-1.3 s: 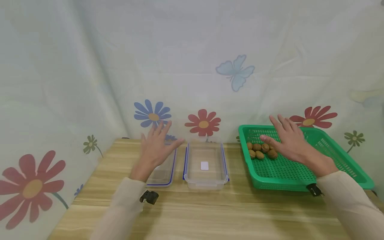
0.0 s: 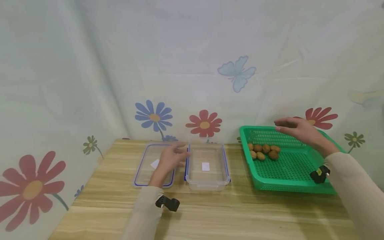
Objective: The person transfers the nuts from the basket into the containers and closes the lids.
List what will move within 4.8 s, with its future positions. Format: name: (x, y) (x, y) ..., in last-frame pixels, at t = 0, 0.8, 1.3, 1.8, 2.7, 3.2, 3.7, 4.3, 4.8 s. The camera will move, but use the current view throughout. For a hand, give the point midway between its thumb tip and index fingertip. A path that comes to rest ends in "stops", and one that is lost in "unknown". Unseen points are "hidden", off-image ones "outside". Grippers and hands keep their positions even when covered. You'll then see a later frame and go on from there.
light brown walnut: (275, 149) (275, 149) (275, 149) (275, 149) (276, 149) (276, 144) (272, 133) (262, 128) (251, 128)
right hand: (270, 126) (270, 135) (269, 140) (269, 144) (271, 147) (271, 141) (268, 133) (258, 127) (247, 127)

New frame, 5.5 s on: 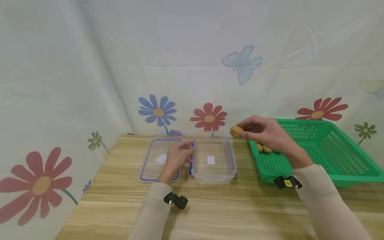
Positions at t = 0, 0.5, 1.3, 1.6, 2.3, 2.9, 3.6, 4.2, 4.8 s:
light brown walnut: (236, 131) (221, 143) (207, 156) (203, 162) (201, 170) stops
right hand: (234, 131) (220, 141) (204, 153) (201, 159) (199, 168) (199, 169) (199, 167) (206, 155) (234, 137)

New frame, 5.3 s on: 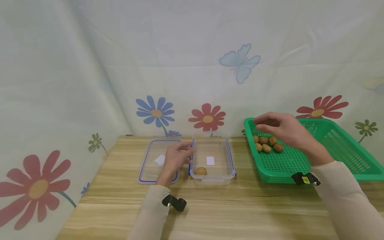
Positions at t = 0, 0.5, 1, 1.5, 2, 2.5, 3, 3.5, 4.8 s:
right hand: (250, 125) (259, 118) (262, 119) (264, 122) (264, 126) (264, 127) (265, 129) (264, 133) (271, 146)

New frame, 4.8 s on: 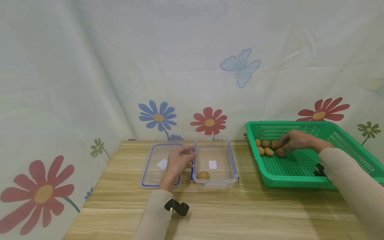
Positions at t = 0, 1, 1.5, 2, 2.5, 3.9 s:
brown walnut: (281, 152) (275, 138) (266, 132) (256, 134) (244, 138) (216, 163)
right hand: (273, 148) (267, 137) (259, 131) (251, 132) (240, 136) (213, 159)

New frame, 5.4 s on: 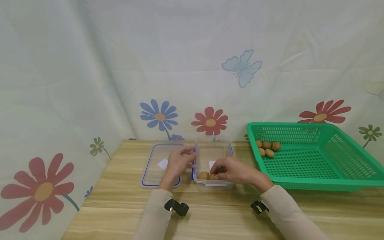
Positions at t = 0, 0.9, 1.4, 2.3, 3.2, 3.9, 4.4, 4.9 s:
right hand: (209, 175) (209, 175) (211, 167) (245, 135) (265, 135) (268, 144) (270, 147) (269, 141)

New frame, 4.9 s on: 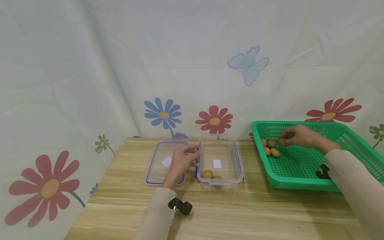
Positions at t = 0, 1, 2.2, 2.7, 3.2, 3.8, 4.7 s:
brown walnut: (283, 141) (252, 142) (228, 175) (226, 172) stops
right hand: (275, 141) (247, 142) (222, 174) (224, 170) (240, 150) (258, 133) (269, 141)

